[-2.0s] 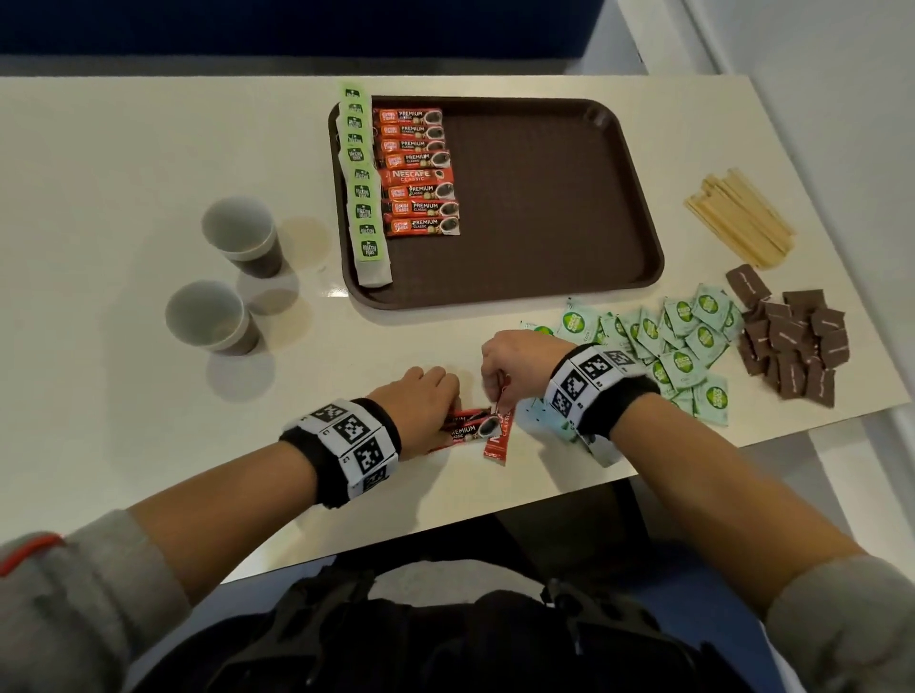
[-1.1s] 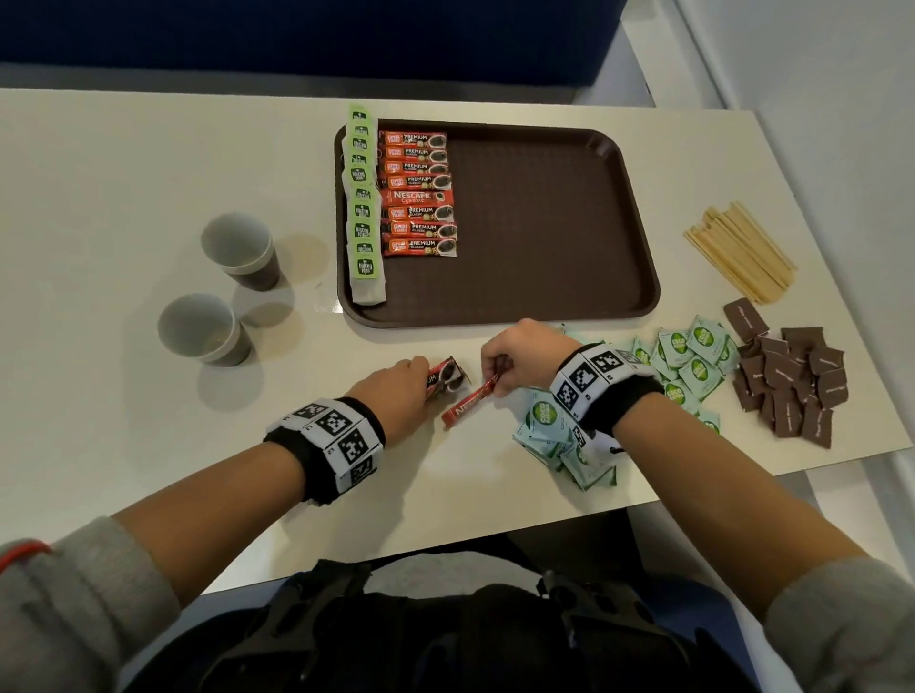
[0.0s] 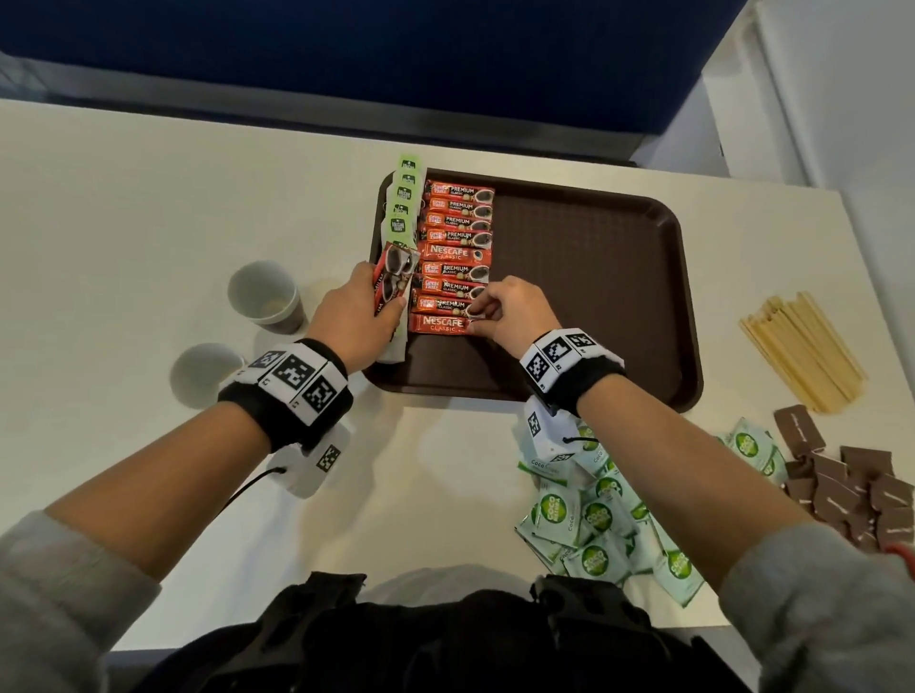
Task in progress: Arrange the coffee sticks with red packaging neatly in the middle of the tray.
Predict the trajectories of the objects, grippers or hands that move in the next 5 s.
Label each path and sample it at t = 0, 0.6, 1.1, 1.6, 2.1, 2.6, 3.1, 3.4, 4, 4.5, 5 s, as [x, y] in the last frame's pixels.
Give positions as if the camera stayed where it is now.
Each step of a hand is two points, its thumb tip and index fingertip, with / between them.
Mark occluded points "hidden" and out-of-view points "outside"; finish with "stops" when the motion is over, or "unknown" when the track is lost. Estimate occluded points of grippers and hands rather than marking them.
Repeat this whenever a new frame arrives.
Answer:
bunch of red Premium coffee sticks: [392, 276] [402, 279] [408, 292] [394, 291] [394, 292] [395, 293] [395, 294] [395, 294] [409, 309] hidden hidden
red Premium coffee stick: hidden hidden [442, 294] [447, 339] stops
red Premium coffee stick: hidden hidden hidden hidden hidden hidden hidden hidden [426, 301] [444, 330] [445, 356]
left hand: [403, 294]/[382, 279] [413, 299]/[395, 283] [432, 305]/[420, 300] [413, 309]/[407, 298] [415, 308]/[403, 294] [417, 309]/[403, 291] [416, 309]/[404, 291] [415, 309]/[405, 292] [424, 318]/[420, 332] [410, 312]/[413, 311] [406, 304]/[410, 305]
right hand: [466, 327]/[473, 310] [455, 322]/[463, 307] [438, 306]/[450, 286] [462, 336]/[462, 324] [461, 343]/[465, 329] [453, 319]/[449, 309] [447, 343]/[447, 321] [447, 343]/[447, 322] [429, 308]/[427, 264] [464, 327]/[464, 317] [465, 356]/[470, 341]

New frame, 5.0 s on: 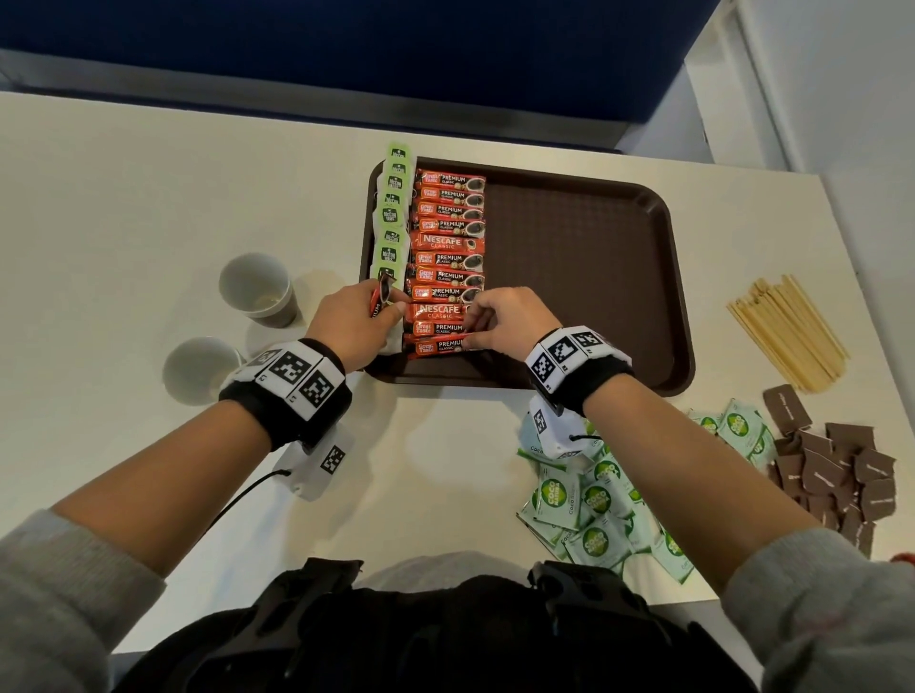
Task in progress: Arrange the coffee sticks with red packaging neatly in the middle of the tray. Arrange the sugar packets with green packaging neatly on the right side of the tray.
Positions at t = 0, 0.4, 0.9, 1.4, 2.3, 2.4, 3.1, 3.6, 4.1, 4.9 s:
red Premium coffee stick: [379, 294] [382, 294] [393, 303] [416, 325] [450, 366] stops
bunch of green sugar packets: hidden hidden hidden hidden hidden hidden hidden [572, 463] [579, 458] [548, 425]
left hand: [402, 294]/[405, 296] [407, 295]/[409, 298] [424, 306]/[409, 329] [453, 347]/[437, 348] [423, 361]/[428, 341] [427, 357]/[430, 339] [485, 390]/[490, 363] [574, 525]/[567, 418] [566, 492]/[552, 432] [561, 433]/[545, 399]
right hand: [462, 345]/[466, 330] [454, 352]/[451, 337] [430, 326]/[438, 308] [418, 327]/[416, 312] [471, 364]/[470, 354] [471, 363]/[471, 350] [514, 379]/[515, 360] [615, 543]/[595, 409] [597, 506]/[585, 412] [595, 452]/[596, 409]

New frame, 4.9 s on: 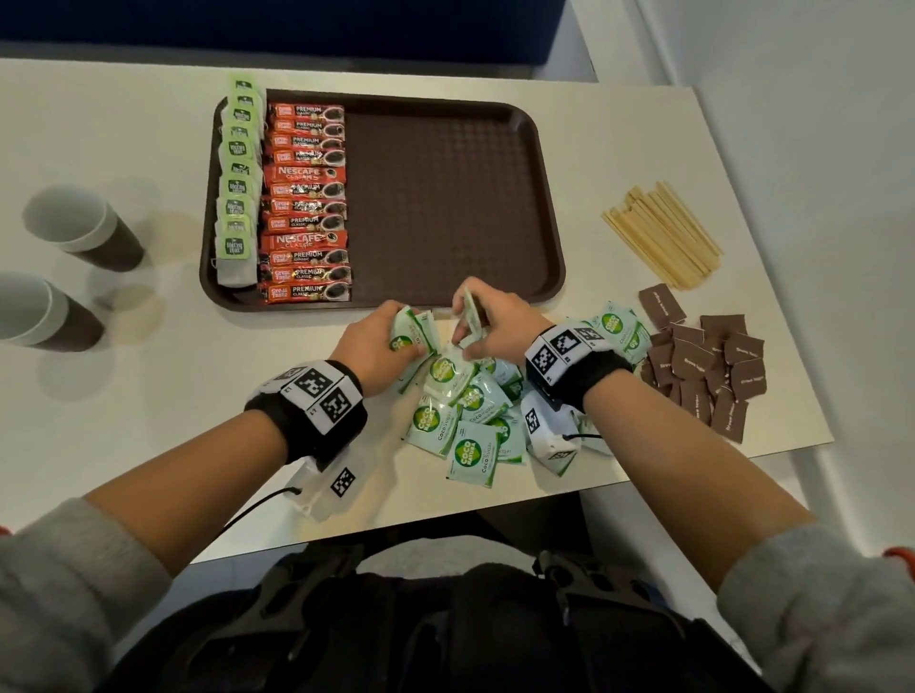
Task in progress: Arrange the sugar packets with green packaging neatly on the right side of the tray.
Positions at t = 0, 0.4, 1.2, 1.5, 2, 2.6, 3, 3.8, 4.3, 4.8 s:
bunch of green sugar packets: [415, 339] [392, 291] [302, 237] [283, 210] [300, 170] [298, 143] [300, 140] [304, 143] [309, 142] [292, 147]
green sugar packet: hidden [480, 220] [322, 157] [318, 172] [324, 126] [363, 123] [362, 121] [349, 102] [331, 65] [331, 65]
green sugar packet: hidden hidden hidden hidden hidden hidden hidden hidden [321, 128] [373, 130]
left hand: [425, 343]/[412, 315] [397, 289]/[388, 262] [314, 224]/[303, 201] [290, 185]/[281, 173] [312, 150]/[297, 138] [303, 114]/[285, 121] [307, 106]/[289, 120] [311, 114]/[295, 118] [333, 123]/[308, 116] [308, 126]/[288, 123]
right hand: [465, 360]/[459, 317] [441, 275]/[460, 226] [303, 203]/[336, 181] [336, 199]/[346, 188] [342, 166]/[354, 155] [382, 134]/[388, 113] [373, 145]/[377, 121] [353, 102]/[362, 103] [326, 123]/[329, 123] [388, 112]/[389, 110]

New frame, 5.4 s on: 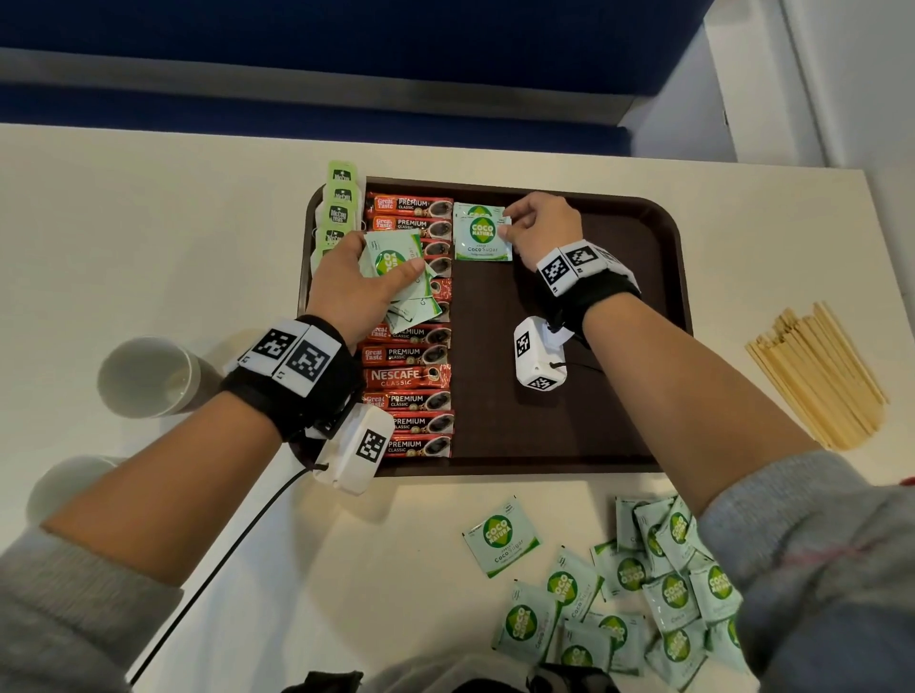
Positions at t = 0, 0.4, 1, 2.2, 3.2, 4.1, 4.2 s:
bunch of green sugar packets: [399, 277] [398, 279] [411, 283] [406, 295] [407, 300] [424, 291] [426, 293]
left hand: [424, 256]/[396, 244] [422, 256]/[396, 246] [446, 263]/[415, 251] [431, 266]/[413, 268] [426, 269]/[411, 271] [463, 296]/[422, 249] [461, 299]/[418, 257]
right hand: [501, 223]/[506, 216] [489, 230]/[507, 213] [474, 220]/[490, 215] [501, 238]/[499, 220] [502, 245]/[507, 220] [423, 280]/[432, 263] [423, 285]/[432, 267]

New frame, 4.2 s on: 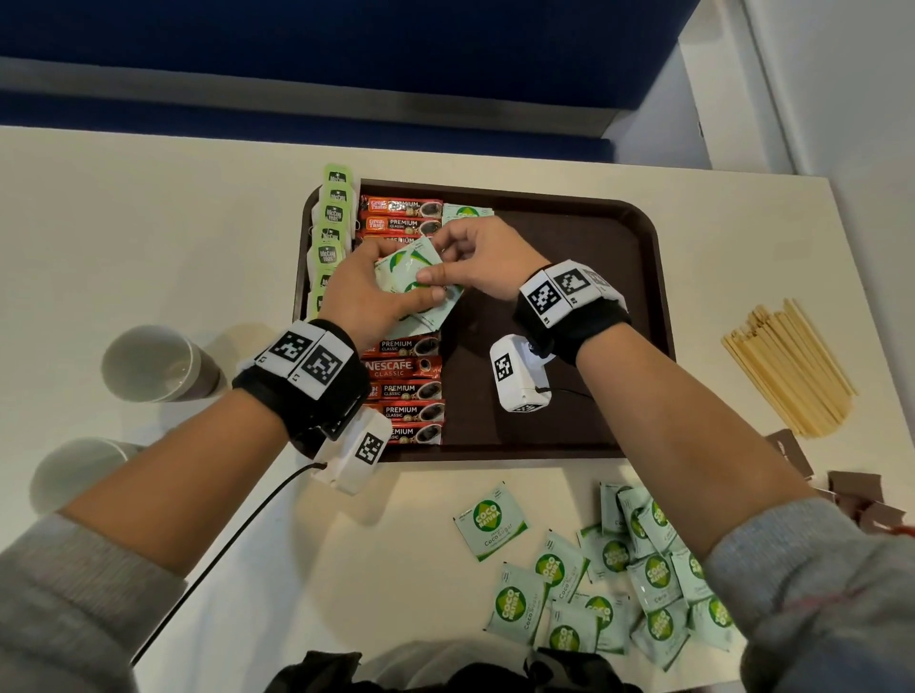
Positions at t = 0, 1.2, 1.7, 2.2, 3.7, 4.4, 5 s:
bunch of green sugar packets: [417, 286] [408, 295] [406, 296] [406, 297] [404, 324] hidden hidden
green sugar packet: hidden [459, 270] [479, 264] [475, 263] hidden [470, 249] [470, 249]
green sugar packet: hidden hidden hidden hidden [439, 276] [472, 275] [472, 275]
left hand: [451, 291]/[411, 253] [421, 267]/[409, 264] [410, 263]/[396, 263] [411, 266]/[397, 265] [429, 285]/[415, 281] [412, 285]/[402, 271] [415, 286]/[405, 274]
right hand: [415, 278]/[424, 261] [468, 251]/[462, 233] [496, 255]/[493, 239] [491, 251]/[498, 236] [452, 267]/[458, 257] [490, 269]/[494, 261] [486, 269]/[497, 257]

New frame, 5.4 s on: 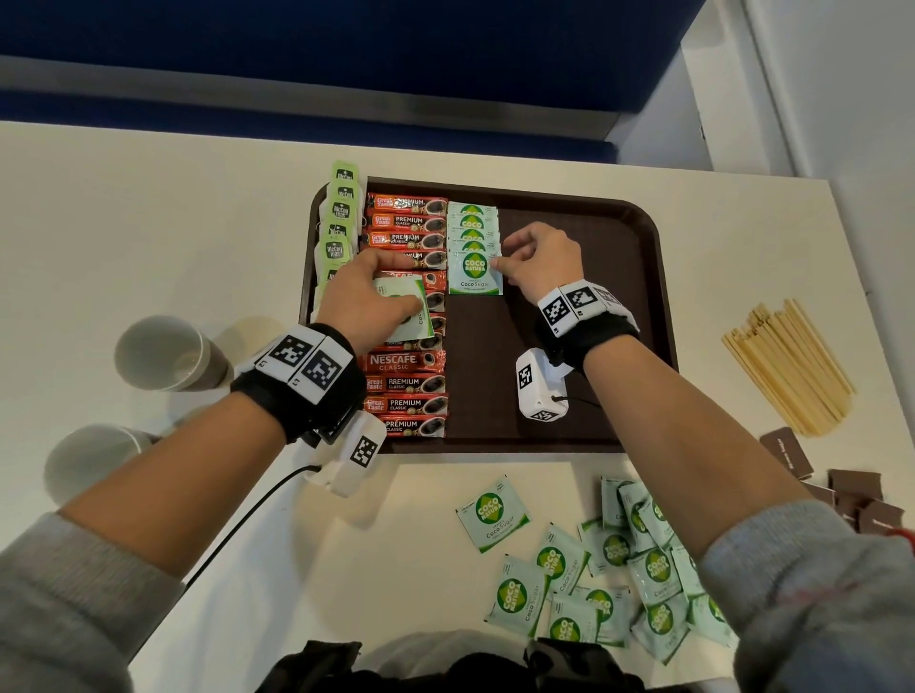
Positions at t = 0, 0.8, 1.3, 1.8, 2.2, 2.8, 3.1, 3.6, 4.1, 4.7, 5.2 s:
green sugar packet: [406, 309] [461, 285] [482, 289] stops
green sugar packet: [492, 513] [492, 513] [492, 513] [492, 513] [492, 513] [492, 513] [513, 515] [540, 549] hidden hidden hidden
bunch of green sugar packets: [558, 590] [558, 590] [558, 590] [558, 590] [558, 590] [558, 590] [558, 590] [575, 578] [580, 532] [553, 508] [533, 480]
left hand: [423, 296]/[412, 261] [437, 296]/[426, 266] [470, 326]/[464, 280] [478, 339]/[468, 292] [475, 330]/[470, 287] [516, 481]/[511, 433] [528, 595]/[513, 475] [546, 616]/[552, 501] [554, 562]/[536, 502] [550, 540]/[534, 471] [537, 503]/[528, 475]
right hand: [489, 258]/[504, 248] [474, 282]/[484, 269] [501, 284]/[505, 268] [501, 281]/[505, 265] [502, 278]/[508, 263] [531, 426]/[539, 396] [556, 578]/[558, 483] [577, 623]/[612, 482] [582, 577]/[608, 472] [562, 533]/[571, 489] [539, 504]/[550, 477]

